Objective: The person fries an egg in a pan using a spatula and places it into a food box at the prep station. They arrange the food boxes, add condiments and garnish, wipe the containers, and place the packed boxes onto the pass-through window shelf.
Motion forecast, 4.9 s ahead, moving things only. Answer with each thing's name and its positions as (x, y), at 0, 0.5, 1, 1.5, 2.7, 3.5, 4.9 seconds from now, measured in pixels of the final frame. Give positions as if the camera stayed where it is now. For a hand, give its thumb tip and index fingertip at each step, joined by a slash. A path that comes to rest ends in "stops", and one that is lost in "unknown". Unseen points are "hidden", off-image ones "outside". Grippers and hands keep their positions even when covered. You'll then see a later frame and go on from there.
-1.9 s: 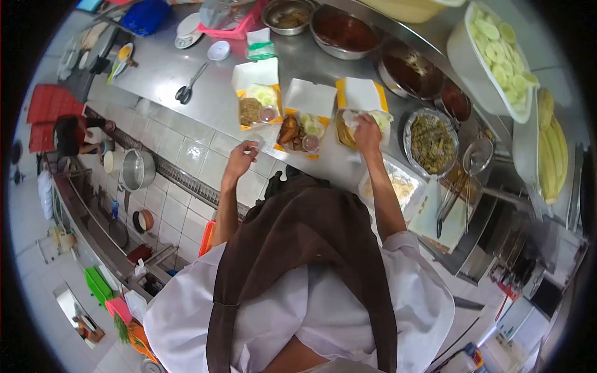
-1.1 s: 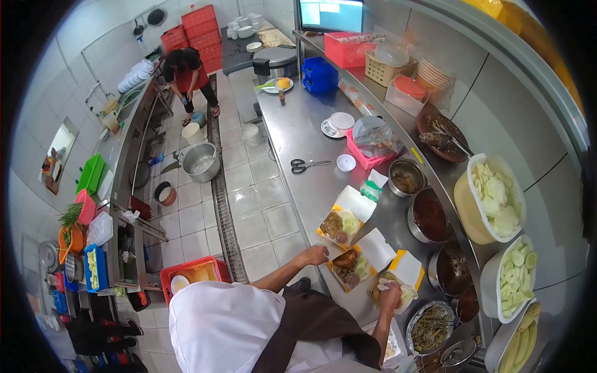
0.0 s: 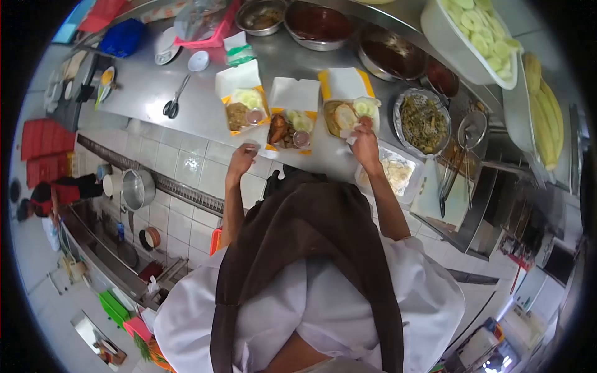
crumpled white tissue: (251, 147) (253, 144) (255, 141) hidden (260, 142) (266, 148) hidden
crumpled white tissue: (350, 134) (345, 122) (340, 111) (367, 93) hidden hidden hidden
left hand: (254, 151)/(254, 147) (253, 153)/(255, 148) (260, 145)/(257, 139) (264, 134)/(262, 124) (265, 141)/(264, 136) (271, 148)/(268, 145) (312, 79)/(314, 71)
right hand: (359, 140)/(354, 135) (356, 132)/(359, 126) (349, 109)/(343, 106) (364, 102)/(367, 92) (308, 146)/(311, 139) (360, 81)/(363, 78) (356, 65)/(353, 61)

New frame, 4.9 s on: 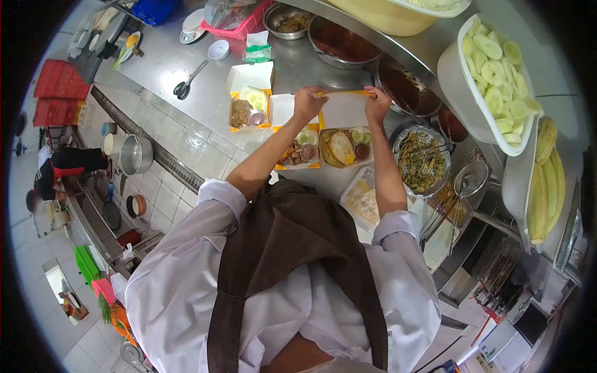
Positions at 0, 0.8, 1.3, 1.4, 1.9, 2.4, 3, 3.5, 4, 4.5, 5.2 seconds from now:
yellow food box with fried egg: (345, 140) (348, 142) (345, 134) (339, 125) (293, 104) (302, 103) (290, 101) (280, 102) (277, 101) (275, 102) (279, 97)
left hand: (324, 98)/(327, 91) (325, 124)/(314, 114) (322, 109)/(317, 101) (313, 99)/(308, 91) (272, 82)/(264, 80) (277, 83)/(273, 80) (269, 84)/(260, 78) (262, 89)/(254, 81) (258, 89)/(251, 83) (255, 91)/(248, 84) (245, 110)/(243, 106)
right hand: (371, 93)/(368, 89) (375, 145)/(370, 142) (377, 144)/(372, 138) (373, 137)/(368, 131) (323, 112)/(320, 114) (334, 116)/(327, 115) (313, 111)/(318, 114) (301, 113)/(310, 108) (294, 117)/(306, 107) (293, 117)/(305, 109) (307, 110)/(313, 95)

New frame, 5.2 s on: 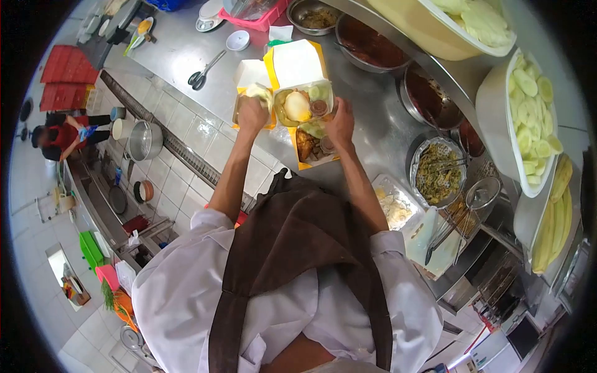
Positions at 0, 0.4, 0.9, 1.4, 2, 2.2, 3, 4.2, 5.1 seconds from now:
yellow food box with fried egg: (302, 97) (301, 98) (303, 94) (306, 93) (305, 95) (307, 95) (337, 113) (334, 118) (341, 120)
yellow food box with fried chicken: (315, 145) (315, 145) (315, 145) (315, 145) (318, 139) (325, 139) (371, 140) (356, 138) (356, 138)
yellow food box with shredded meat: (254, 99) (254, 99) (254, 99) (254, 99) (254, 99) (254, 99) (254, 99) (248, 110) (305, 94)
crumpled white tissue: hidden (282, 133) (285, 134) (288, 135) (287, 138) (289, 141) hidden (245, 140) hidden
left hand: (266, 107)/(263, 102) (286, 136)/(283, 120) (292, 126)/(282, 114) (286, 119)/(287, 114) (287, 118)/(294, 121) (294, 121)/(297, 125) (267, 142)/(269, 140) (238, 128)/(231, 119) (292, 105)/(283, 100)
right hand: (331, 112)/(338, 98) (322, 114)/(327, 96) (324, 112)/(330, 85) (337, 100)/(339, 93) (338, 109)/(337, 107) (339, 102)/(335, 102) (365, 104)/(358, 99) (313, 76)/(314, 74) (316, 70)/(317, 70)

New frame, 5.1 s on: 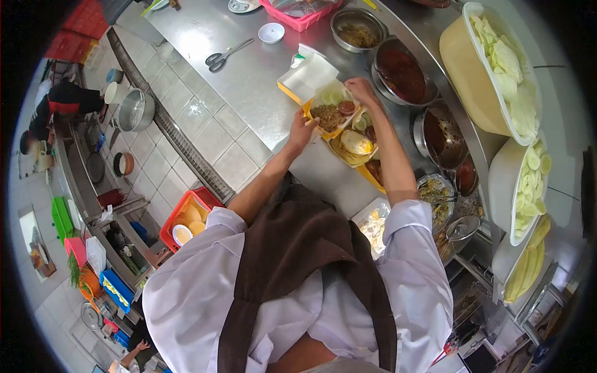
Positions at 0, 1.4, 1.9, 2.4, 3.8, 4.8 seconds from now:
yellow food box with fried egg: (354, 143) (354, 143) (358, 140) (358, 136) (338, 120) (338, 120)
yellow food box with fried chicken: (377, 171) (377, 171) (394, 169) (398, 165) (398, 168) (273, 69)
yellow food box with shredded meat: (330, 108) (332, 112) (334, 113) (331, 110) (306, 100) (307, 92)
crumpled white tissue: hidden hidden (303, 131) (297, 128) (274, 123) (245, 106)
left hand: (316, 116)/(305, 107) (308, 115)/(304, 116) (306, 114)/(311, 111) (298, 114)/(306, 116) (275, 106)/(277, 111) (250, 88)/(254, 89)
right hand: (345, 86)/(345, 87) (396, 135)/(400, 133) (389, 163)/(386, 162) (395, 163)/(389, 157) (404, 172)/(396, 167) (294, 82)/(292, 81)

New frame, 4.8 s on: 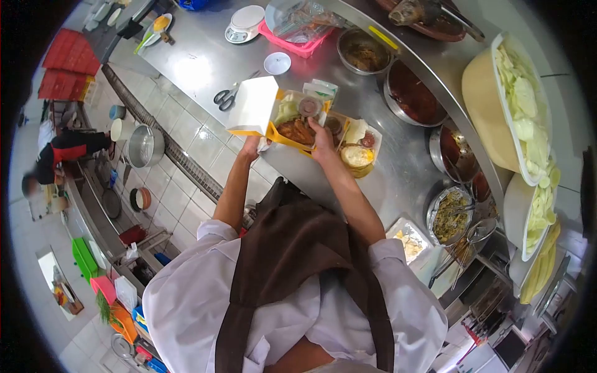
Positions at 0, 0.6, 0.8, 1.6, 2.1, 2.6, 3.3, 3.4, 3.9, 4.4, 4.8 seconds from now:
yellow food box with shredded meat: (334, 129) (334, 129) (334, 129) (320, 139) stops
left hand: (265, 126)/(269, 126) (269, 139)/(272, 131) (268, 134)/(270, 132) (269, 126)/(272, 130) (267, 127)/(272, 128) (272, 132)/(275, 132) unknown
right hand: (311, 118)/(308, 116) (295, 120)/(313, 121) (288, 122)/(311, 118) (321, 119)/(318, 116) (330, 119)/(321, 116) (359, 118)/(361, 110) (371, 138)/(362, 135) (371, 139)/(360, 135) (375, 140)/(362, 136) (379, 132)/(378, 132) (328, 115)/(331, 110)

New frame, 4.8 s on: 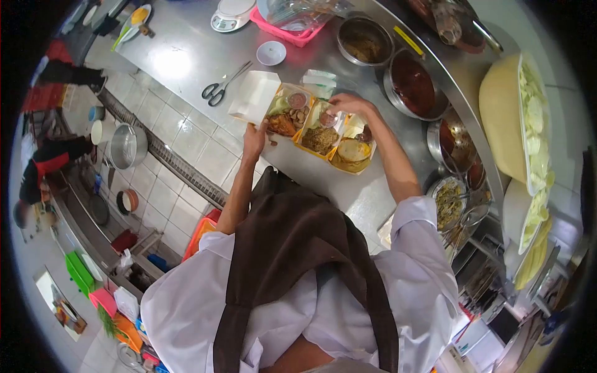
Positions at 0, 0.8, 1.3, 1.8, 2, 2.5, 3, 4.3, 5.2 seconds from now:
yellow food box with fried chicken: (286, 111) (289, 102) (288, 103) (291, 104) (292, 104) (288, 92) (282, 87) (280, 88) (274, 92)
yellow food box with shredded meat: (322, 130) (323, 128) (324, 127) (325, 129) (326, 128) (328, 125) (314, 131) (297, 139) (296, 145)
crumpled white tissue: (269, 139) (298, 149) (285, 142) (283, 138) (285, 140) (276, 133) (271, 130) (261, 134) (258, 139)
left hand: (264, 122)/(264, 128) (287, 129)/(293, 124) (278, 123)/(289, 120) (283, 124)/(279, 111) (285, 125)/(281, 109) (273, 116)/(272, 98) (261, 109)/(274, 102) (249, 108)/(273, 103) unknown
right hand: (329, 109)/(330, 103) (334, 109)/(332, 103) (336, 109)/(330, 106) (345, 128)/(358, 125) (335, 137)/(351, 132) (337, 145)/(343, 125) (319, 158)/(330, 131) (369, 129)/(360, 117) (356, 129)/(349, 123)

